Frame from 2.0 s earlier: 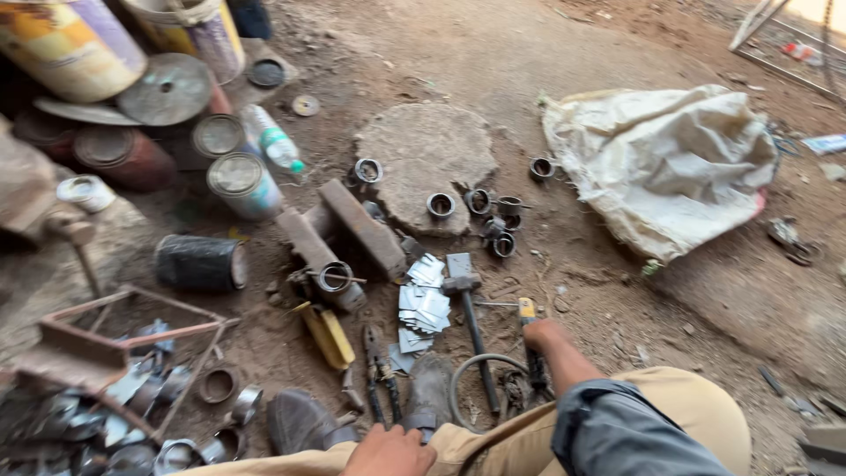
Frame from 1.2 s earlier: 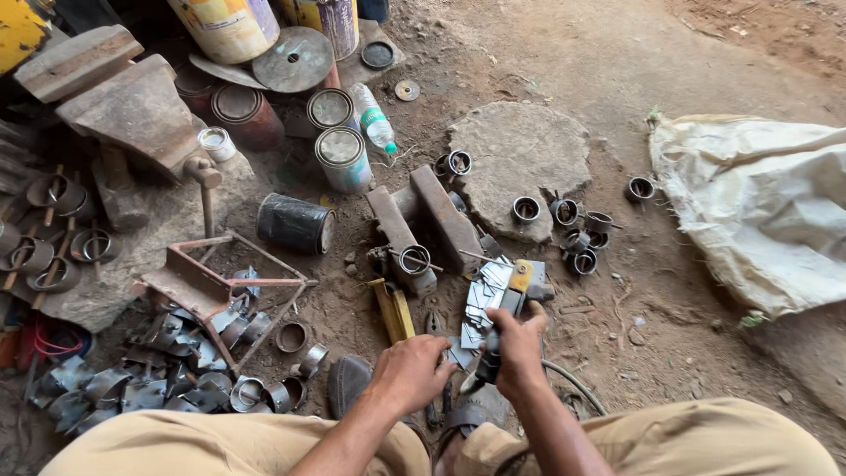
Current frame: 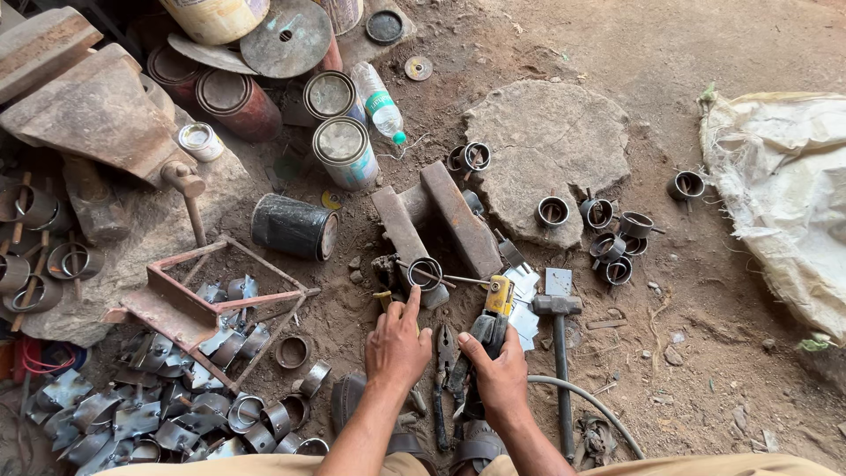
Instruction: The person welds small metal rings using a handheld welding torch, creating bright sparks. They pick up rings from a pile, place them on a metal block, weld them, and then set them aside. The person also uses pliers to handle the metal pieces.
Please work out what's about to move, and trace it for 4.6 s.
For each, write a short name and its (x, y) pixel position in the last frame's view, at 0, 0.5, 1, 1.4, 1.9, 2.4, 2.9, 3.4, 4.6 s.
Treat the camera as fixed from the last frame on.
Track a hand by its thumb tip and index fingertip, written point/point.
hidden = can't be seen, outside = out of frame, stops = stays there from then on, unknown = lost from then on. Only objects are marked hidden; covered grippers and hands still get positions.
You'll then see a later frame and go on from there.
yellow and black welding electrode holder: (492, 324) (492, 326) (489, 325) (487, 325) (491, 322) (489, 321) (486, 321) (483, 322) (513, 311)
left hand: (427, 336)/(410, 287) (421, 334)/(412, 291) (422, 332)/(410, 288) (422, 330)/(411, 284) (415, 328)/(407, 290) (424, 327)/(412, 286) (422, 323)/(410, 288) (422, 327)/(411, 289) (408, 287)/(408, 291)
right hand: (464, 335)/(479, 333) (464, 338)/(483, 329) (459, 336)/(478, 332) (456, 339)/(475, 335) (460, 334)/(485, 315) (458, 338)/(481, 328) (454, 337)/(477, 328) (452, 343)/(476, 328) (479, 321)/(501, 312)

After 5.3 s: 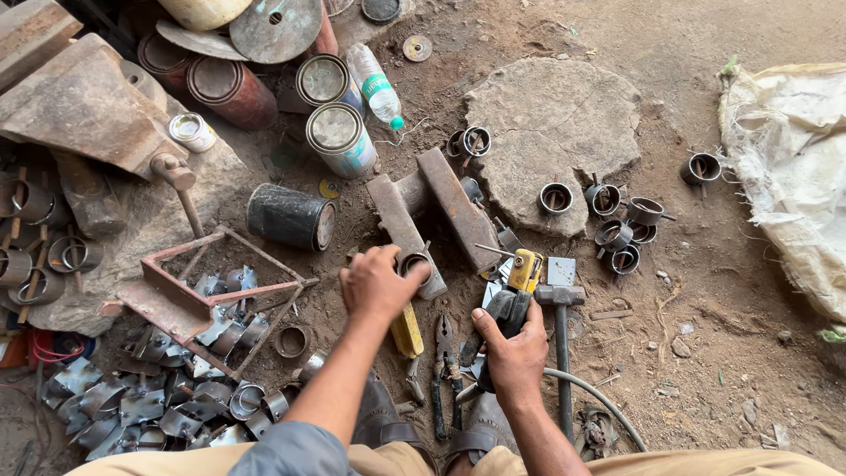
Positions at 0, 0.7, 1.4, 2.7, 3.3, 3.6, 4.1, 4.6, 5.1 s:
yellow and black welding electrode holder: (512, 301) (494, 304) (483, 306) (480, 309) (483, 309) (481, 309) (479, 309) (501, 301) (501, 309)
left hand: (427, 269)/(397, 254) (419, 287)/(423, 223) (419, 307)/(415, 277) (417, 310)/(412, 300) (414, 304)/(415, 278) (411, 302)/(415, 278) (410, 308)/(414, 277) (412, 304)/(416, 278) (417, 304)/(414, 293)
right hand: (476, 313)/(501, 302) (462, 319)/(484, 311) (451, 324)/(474, 317) (449, 329)/(473, 313) (454, 326)/(476, 315) (451, 325)/(475, 315) (449, 328)/(471, 313) (472, 315)/(491, 308) (471, 309)/(486, 304)

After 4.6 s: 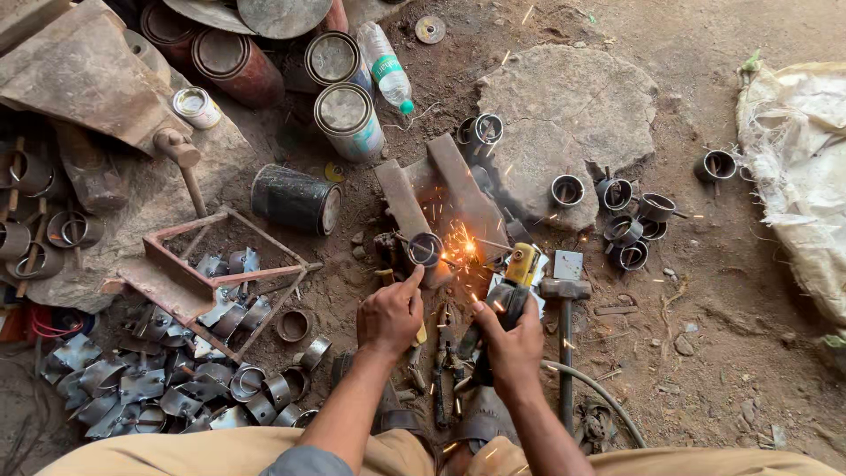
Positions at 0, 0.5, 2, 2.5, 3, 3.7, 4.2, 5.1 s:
yellow and black welding electrode holder: (509, 294) (510, 304) (610, 394) (626, 394) stops
metal ring with cross rod: (424, 250) (423, 252) (423, 252) (423, 252) (423, 252) (426, 246) (462, 233) (752, 211)
left hand: (415, 293)/(420, 266) (422, 293)/(419, 281) (448, 415)/(454, 372) (453, 419)/(458, 379) (457, 421)/(457, 385) (464, 421)/(465, 383) (457, 422)/(460, 385) (437, 432)/(424, 394)
right hand: (477, 306)/(496, 299) (476, 300)/(491, 296) (611, 335)/(629, 343) (521, 284)/(526, 270) (481, 282)/(486, 276) (427, 262)/(433, 259) (475, 226)/(476, 228) (455, 430)/(442, 396)

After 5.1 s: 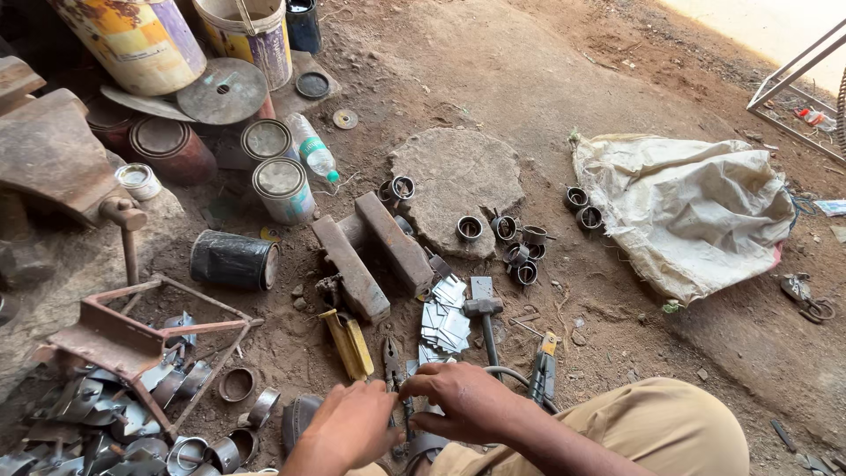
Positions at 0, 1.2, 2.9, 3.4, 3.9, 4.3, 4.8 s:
metal ring with cross rod: hidden hidden outside outside (115, 251) (408, 346) (415, 331)
left hand: (401, 440)/(384, 413) (371, 418)/(373, 401) (28, 258)/outside outside (107, 269)/(101, 257) (399, 366)/(399, 354) (407, 347)/(409, 336)

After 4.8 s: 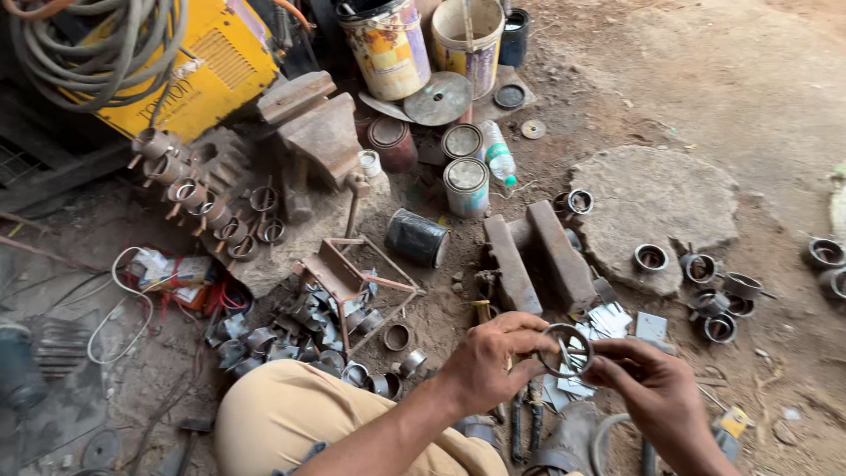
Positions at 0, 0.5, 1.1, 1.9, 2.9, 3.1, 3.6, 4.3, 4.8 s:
left hand: (548, 364)/(553, 353) (535, 348)/(537, 306) (532, 353)/(536, 317) (531, 355)/(539, 316) (530, 348)/(533, 326) (529, 349)/(528, 336) (535, 345)/(539, 337) (526, 341)/(530, 343) (529, 343)/(530, 343)
right hand: (601, 366)/(590, 351) (608, 365)/(605, 350) (599, 369)/(594, 354) (597, 368)/(595, 357) (602, 367)/(600, 355) (604, 367)/(601, 353) (614, 367)/(611, 354) (609, 376)/(604, 364) (608, 373)/(604, 360)

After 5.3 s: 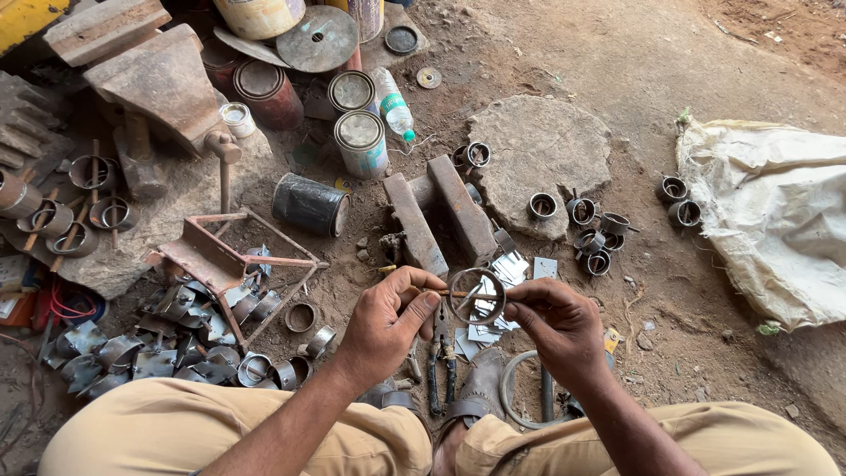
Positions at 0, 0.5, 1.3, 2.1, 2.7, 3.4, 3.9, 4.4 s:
metal ring with cross rod: (476, 296) (476, 296) (472, 296) (470, 300) (464, 302) (464, 301) (463, 266) (439, 251)
left hand: (437, 295)/(442, 293) (438, 297)/(441, 289) (433, 300)/(439, 287) (433, 299)/(439, 289) (435, 302)/(435, 293) (431, 298)/(435, 280) (415, 358)/(410, 333) (426, 378)/(422, 353)
right hand: (511, 312)/(506, 299) (509, 310)/(504, 293) (504, 313)/(502, 297) (501, 314)/(499, 306) (494, 316)/(493, 310) (494, 314)/(489, 305) (487, 283)/(484, 276) (456, 262)/(456, 256)

